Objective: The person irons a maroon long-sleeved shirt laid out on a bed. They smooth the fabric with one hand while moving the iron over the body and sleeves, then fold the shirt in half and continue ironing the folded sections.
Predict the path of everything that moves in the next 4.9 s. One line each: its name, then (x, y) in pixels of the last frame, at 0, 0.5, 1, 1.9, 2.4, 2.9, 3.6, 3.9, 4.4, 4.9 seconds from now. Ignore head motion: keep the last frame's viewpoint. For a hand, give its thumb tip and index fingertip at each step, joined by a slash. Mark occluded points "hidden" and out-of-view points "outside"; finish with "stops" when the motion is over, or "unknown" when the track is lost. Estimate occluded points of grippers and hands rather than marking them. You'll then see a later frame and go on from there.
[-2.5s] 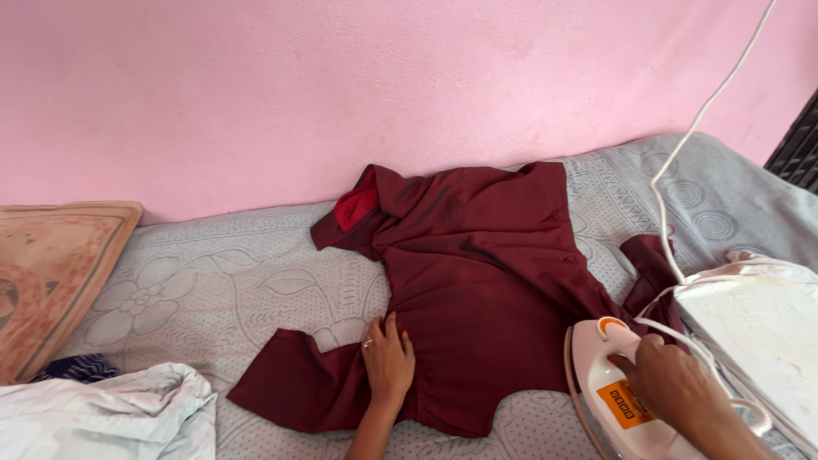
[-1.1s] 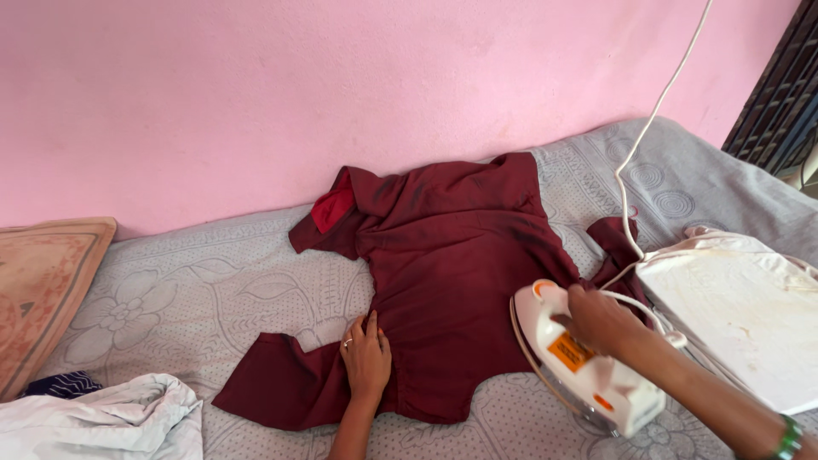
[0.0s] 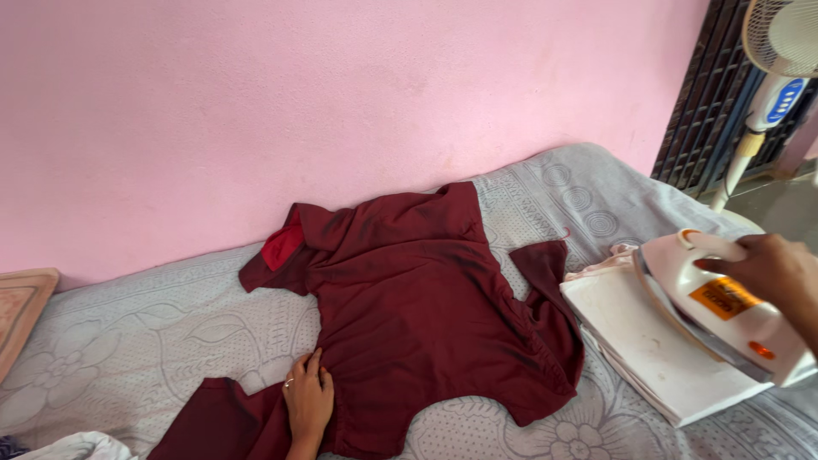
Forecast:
white and orange clothes iron: (718, 307) (670, 298) stops
maroon long-sleeved shirt: (409, 319) (409, 319) (421, 326) (420, 345) (403, 314) (397, 317) (409, 303) (409, 315) (420, 327) (422, 326)
left hand: (324, 370)/(317, 350) (324, 369)/(315, 352) (307, 401)/(307, 392) (308, 340)/(290, 344) (308, 272)/(315, 278) (356, 288)/(340, 269) (299, 306)/(270, 297) (316, 341)/(293, 326) (296, 351)/(272, 345) (376, 356)/(362, 329)
right hand: (693, 268)/(723, 257) (625, 278)/(645, 257) (574, 368)/(565, 355) (521, 279)/(524, 285) (443, 238)/(457, 241) (416, 277)/(399, 252) (480, 247)/(495, 238) (494, 295)/(514, 306) (527, 299)/(543, 291) (485, 321)/(492, 292)

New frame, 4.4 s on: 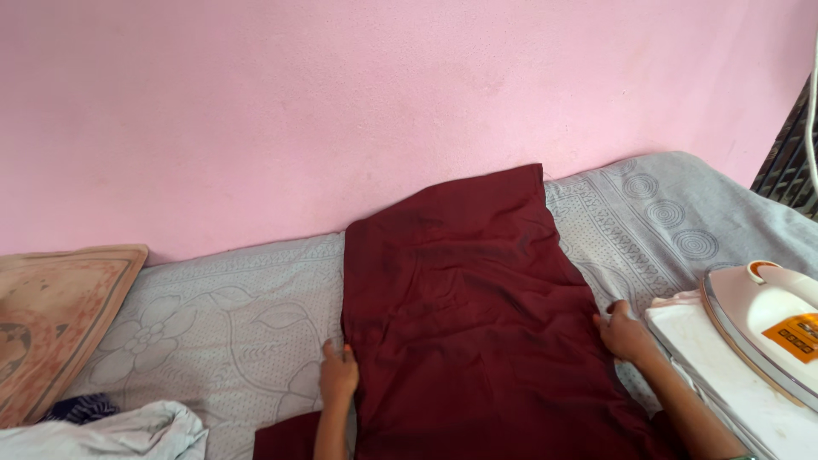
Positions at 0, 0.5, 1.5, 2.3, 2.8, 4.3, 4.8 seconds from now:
white and orange clothes iron: (773, 327) (773, 327) (764, 332) (575, 326) (575, 318) (620, 377) (504, 371)
left hand: (349, 346)/(326, 337) (430, 360)/(416, 332) (514, 373)/(496, 343) (401, 349)/(380, 333) (398, 348)/(376, 333) (338, 362)/(340, 334) (336, 351)/(342, 331)
right hand: (593, 314)/(612, 307) (547, 335)/(557, 305) (759, 298)/(778, 294) (573, 285)/(581, 279) (564, 287)/(563, 272) (570, 350)/(574, 335) (454, 326)/(465, 336)

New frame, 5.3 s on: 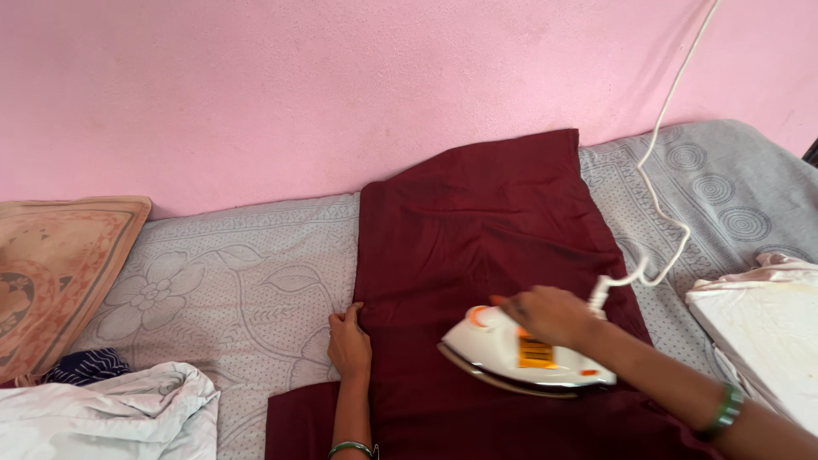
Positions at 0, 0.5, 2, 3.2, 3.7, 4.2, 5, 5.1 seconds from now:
white and orange clothes iron: (528, 349) (643, 355) (624, 302) (619, 304) (598, 343) (481, 305) (613, 386) (584, 382)
left hand: (353, 326)/(359, 305) (393, 307)/(387, 288) (360, 307)/(355, 306) (403, 293)/(393, 277) (388, 299)/(376, 281) (365, 304)/(360, 291) (357, 301)/(360, 290) (355, 300)/(359, 288)
right hand: (502, 305)/(526, 320) (618, 302)/(660, 314) (604, 249)/(643, 269) (592, 258)/(627, 275) (569, 324)/(575, 304) (444, 274)/(479, 282) (577, 365)/(592, 346) (546, 352)/(575, 342)

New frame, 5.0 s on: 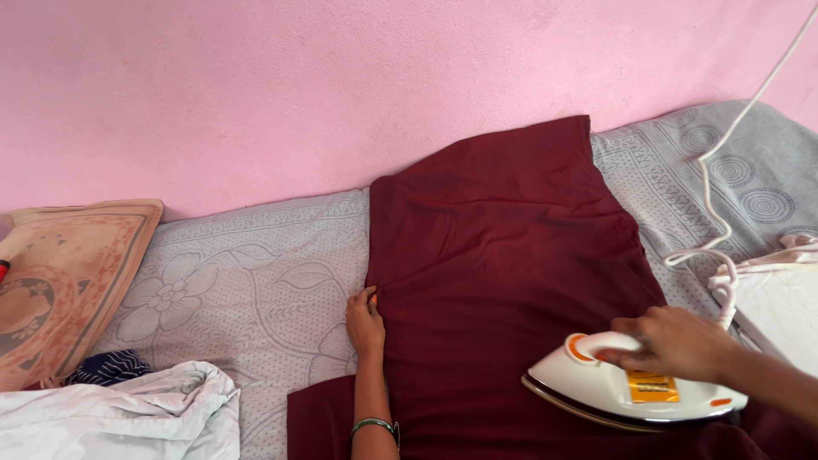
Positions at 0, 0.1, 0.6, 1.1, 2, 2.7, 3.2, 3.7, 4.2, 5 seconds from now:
white and orange clothes iron: (639, 382) (608, 379) (430, 310) (453, 350) (429, 323) (408, 305) (486, 347) (560, 343) (478, 243) (597, 301)
left hand: (370, 301)/(372, 290) (367, 300)/(371, 287) (354, 300)/(355, 281) (346, 299)/(346, 283) (348, 308)/(324, 297) (348, 300)/(327, 288) (388, 290)/(374, 272) (400, 299)/(379, 280) (397, 299)/(376, 281) (394, 298)/(373, 285)
right hand: (601, 361)/(614, 341) (569, 349)/(597, 338) (391, 277)/(425, 286) (406, 318)/(444, 318) (387, 291)/(414, 290) (372, 271)/(402, 275) (441, 313)/(477, 313) (520, 294)/(559, 301) (448, 210)/(473, 224) (569, 254)/(607, 261)

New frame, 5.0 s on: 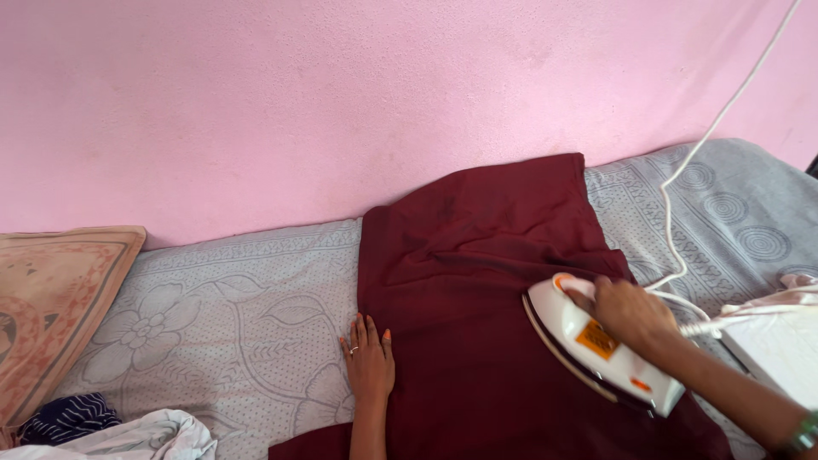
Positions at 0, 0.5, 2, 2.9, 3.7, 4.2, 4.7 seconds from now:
white and orange clothes iron: (598, 341) (562, 271) (489, 368) (598, 439) (601, 388) (589, 401) (562, 439)
left hand: (388, 332)/(366, 317) (378, 329)/(363, 315) (353, 325)/(357, 326) (360, 329)/(359, 318) (421, 339)/(400, 316) (408, 360)/(387, 338) (374, 356)/(362, 336)
right hand: (570, 291)/(607, 299) (532, 233)/(561, 252) (446, 355)/(473, 347) (563, 430)/(565, 399) (554, 345)/(592, 352) (545, 371)/(574, 363) (506, 404)/(549, 399)

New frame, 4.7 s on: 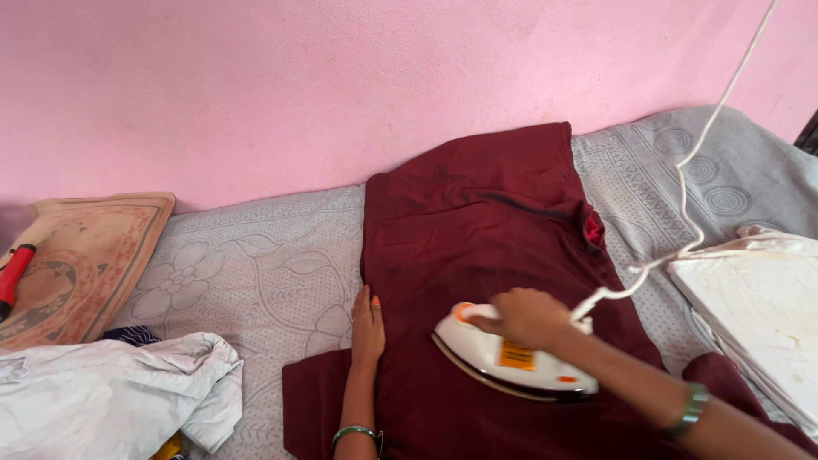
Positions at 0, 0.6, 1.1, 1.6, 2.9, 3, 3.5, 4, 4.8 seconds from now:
white and orange clothes iron: (516, 351) (492, 338) (582, 270) (617, 208) (777, 277) (773, 280) stops
maroon long-sleeved shirt: (486, 284) (486, 284) (486, 284) (486, 284) (486, 284) (486, 284) (499, 285) (520, 303) (511, 256)
left hand: (373, 298)/(364, 285) (383, 295)/(369, 282) (397, 305)/(377, 289) (393, 305)/(376, 287) (382, 304)/(372, 293) (381, 302)/(372, 291) (388, 303)/(384, 292) (365, 372)/(358, 377) (409, 211)/(401, 217)
right hand: (470, 321)/(508, 322) (451, 303)/(484, 307) (553, 226)/(588, 242) (592, 185)/(617, 185) (744, 223)/(786, 243) (734, 232)/(760, 228) (630, 287)/(617, 269) (705, 362)/(700, 354) (580, 199)/(591, 169)

